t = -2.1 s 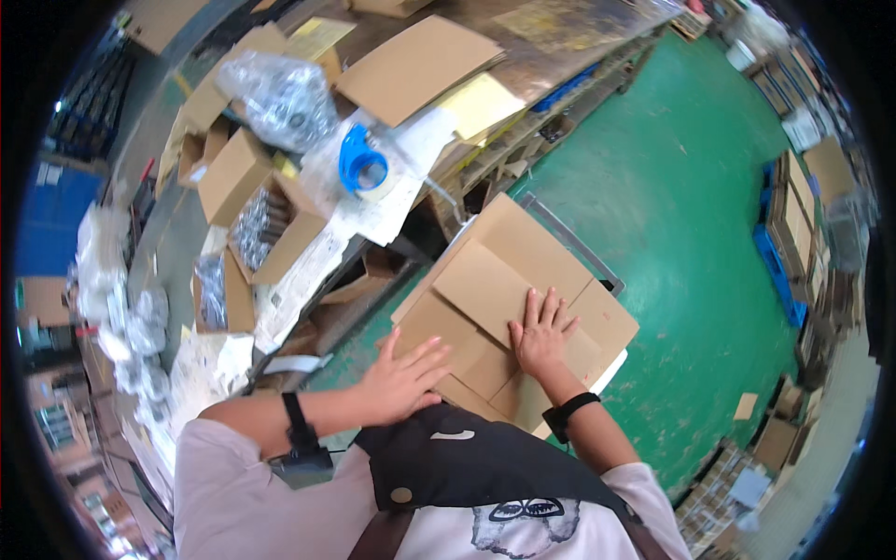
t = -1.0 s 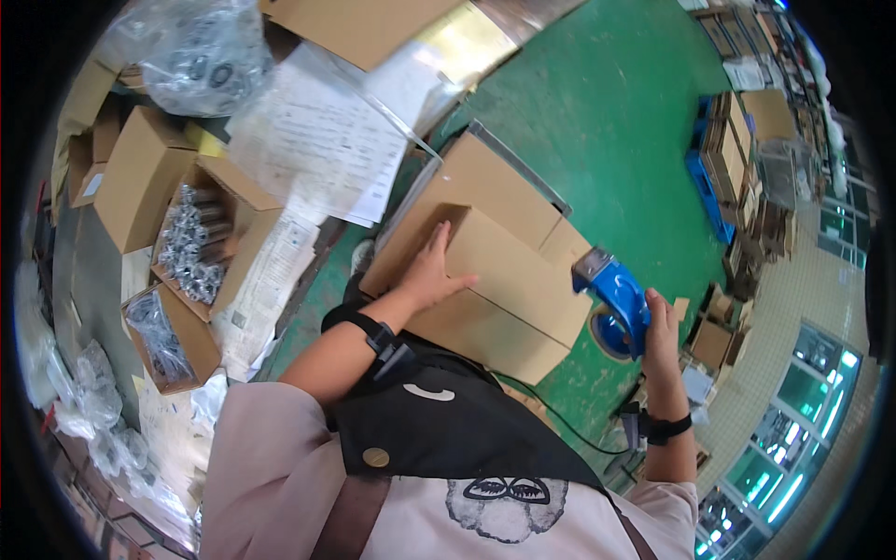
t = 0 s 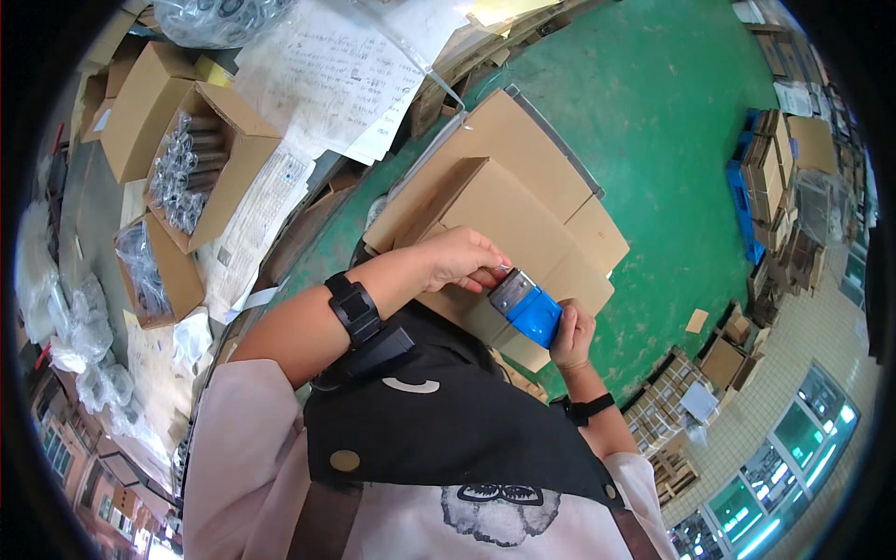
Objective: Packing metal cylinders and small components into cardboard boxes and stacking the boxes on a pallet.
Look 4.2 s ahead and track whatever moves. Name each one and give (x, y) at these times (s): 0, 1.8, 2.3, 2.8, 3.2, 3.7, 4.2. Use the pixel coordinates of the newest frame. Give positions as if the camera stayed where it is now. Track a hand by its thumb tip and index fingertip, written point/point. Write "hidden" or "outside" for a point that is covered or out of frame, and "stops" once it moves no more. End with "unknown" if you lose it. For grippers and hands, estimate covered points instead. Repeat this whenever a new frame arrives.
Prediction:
packed cardboard box: (507, 256) (512, 284) (493, 253) (541, 304) (467, 253) (489, 268) (431, 265)
blue tape dispenser: (526, 311) (591, 363) (596, 321) (650, 304) (315, 65) (341, 65) (341, 65)
left hand: (505, 261)/(508, 268) (568, 282)/(579, 247) (526, 340)/(521, 316) (596, 304)/(588, 280) (308, 87)/(287, 52) (377, 85)/(361, 53) (503, 185)/(504, 174)
right hand: (569, 304)/(555, 315) (593, 365)/(591, 370) (555, 314)/(561, 319) (614, 335)/(607, 312) (554, 308)/(531, 299) (552, 317)/(529, 302) (465, 340)/(444, 312)

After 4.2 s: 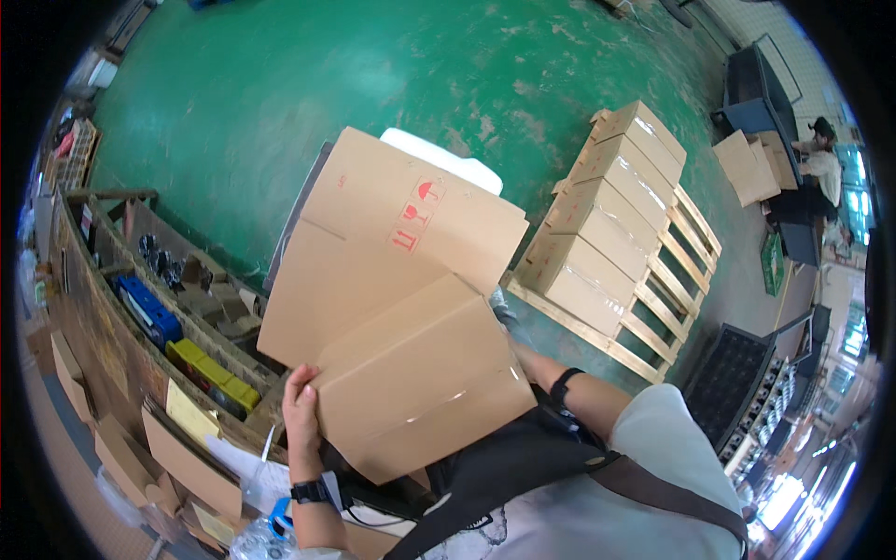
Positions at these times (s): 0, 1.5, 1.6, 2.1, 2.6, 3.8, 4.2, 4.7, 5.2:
packed cardboard box: (420, 381) (709, 383) (722, 373) (745, 267) (689, 211) (689, 192) (687, 182) (683, 194) (685, 203)
left hand: (310, 386)/(308, 369) (655, 331)/(662, 335) (684, 313)/(690, 319) (695, 259)/(694, 248) (650, 234)/(654, 229) (656, 221)/(655, 217) (654, 220)/(653, 216) (646, 226)/(641, 226) (661, 292)/(650, 297)
right hand: (498, 330)/(473, 348) (722, 356)/(707, 357) (730, 354)/(714, 353) (746, 247)/(733, 253) (694, 184)/(686, 192) (701, 193)/(693, 191) (705, 189)/(698, 187) (694, 176)/(699, 170) (661, 217)/(667, 200)

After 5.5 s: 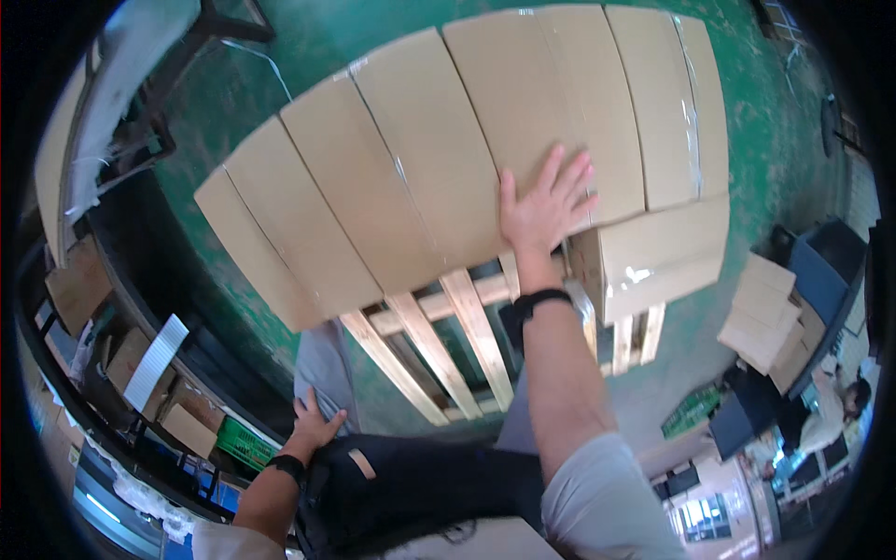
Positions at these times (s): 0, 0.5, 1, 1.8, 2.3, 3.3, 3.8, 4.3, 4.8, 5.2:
empty cardboard carton: (56, 154) (56, 154) (56, 154) (56, 154) (70, 125) hidden hidden hidden hidden hidden
left hand: (340, 414)/(308, 389) (323, 387)/(298, 366) unknown
right hand: (501, 163)/(556, 135) (395, 388)/(412, 373) (409, 414)/(440, 393) (277, 450)/(288, 425) (148, 56)/(197, 21) unknown

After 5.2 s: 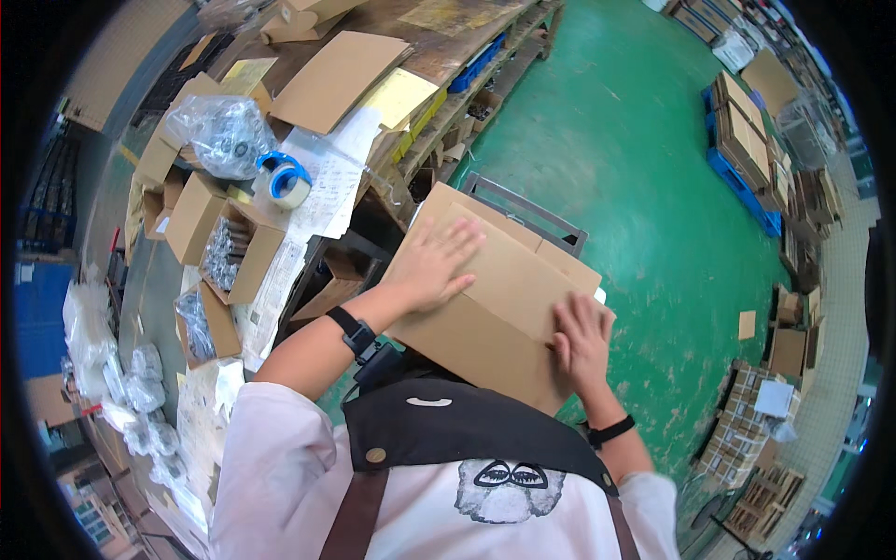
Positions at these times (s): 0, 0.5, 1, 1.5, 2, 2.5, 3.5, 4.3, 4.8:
blue tape dispenser: (284, 179) (284, 179) (312, 171) (521, 308) (520, 458) (511, 329) (434, 273) (621, 397) (579, 345)
empty cardboard carton: (493, 301) (460, 294) (413, 264) (459, 277) (485, 288) (481, 293) (461, 286) (496, 311) (490, 302)
left hand: (469, 270)/(473, 227) (453, 275)/(440, 222) (464, 264)/(447, 224) (465, 280)/(450, 223) (453, 271)/(449, 233) (454, 273)/(443, 219) (416, 240)/(417, 247) (486, 290)/(508, 260) (459, 257)/(468, 213)
right hand: (557, 336)/(563, 304) (578, 321)/(604, 298) (322, 176)/(335, 157) (537, 363)/(557, 296) (506, 489)/(552, 449) (540, 358)/(538, 318) (435, 307)/(444, 259) (635, 404)/(632, 410) (563, 354)/(567, 352)

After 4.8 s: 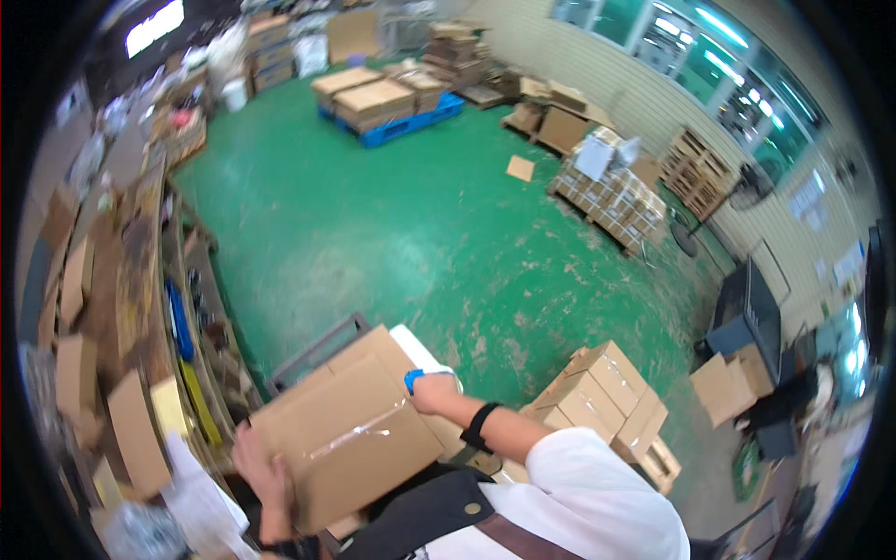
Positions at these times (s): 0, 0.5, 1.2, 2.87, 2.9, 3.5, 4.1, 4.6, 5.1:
blue tape dispenser: (417, 381) (426, 387) (272, 500) (205, 517) stops
empty cardboard carton: (350, 437) (313, 415) (306, 475) (329, 442) stops
flat cardboard pad: (137, 431) (137, 431) (137, 431) (123, 440) (119, 442) (414, 472) (335, 440) (363, 436) hidden
slotted cardboard divider: (111, 537) (111, 537) (111, 537) hidden hidden (116, 508) (202, 464) (268, 471) (256, 399)
left hand: (281, 453)/(251, 428) (234, 513)/(256, 491) (307, 511)/(299, 492) unknown
right hand: (421, 397)/(423, 392) (421, 414)/(441, 406) (370, 532)/(327, 502) (149, 452)/(137, 440) (139, 447)/(128, 435) (509, 417)/(505, 393) (383, 434)/(384, 431) (401, 465)/(396, 453) (288, 477)/(264, 400)

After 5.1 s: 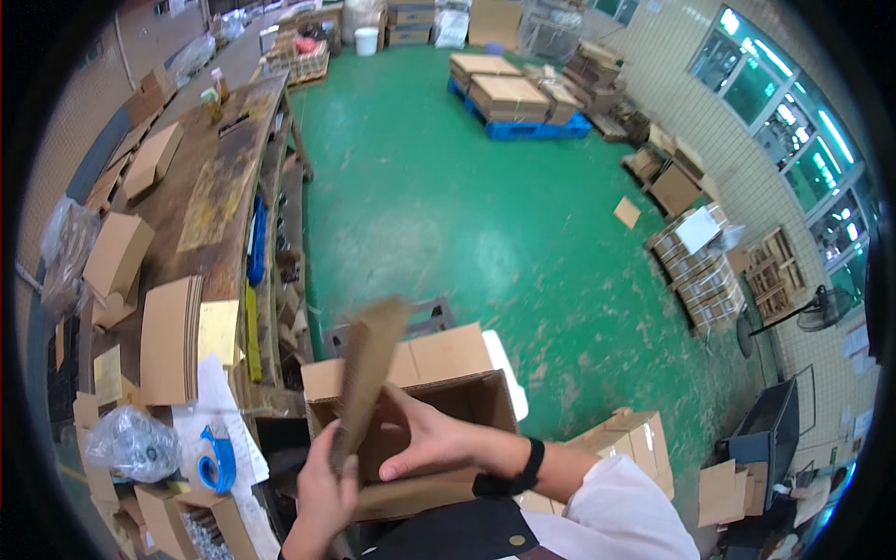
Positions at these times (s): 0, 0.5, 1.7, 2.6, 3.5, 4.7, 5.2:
empty cardboard carton: (417, 441) (417, 441) (417, 441) (417, 441) (378, 448) hidden hidden
slotted cardboard divider: (364, 378) (440, 435) (434, 437) (427, 442) (381, 470) hidden hidden
left hand: (352, 461)/(333, 425) (398, 478)/(388, 401) (398, 403)/(394, 408) (402, 439)/(387, 420) (349, 522)/(352, 515) outside outside
right hand: (384, 476)/(367, 378) (441, 473)/(429, 423) (451, 421)/(458, 427) (444, 435)/(449, 420) (490, 421)/(485, 396) outside outside

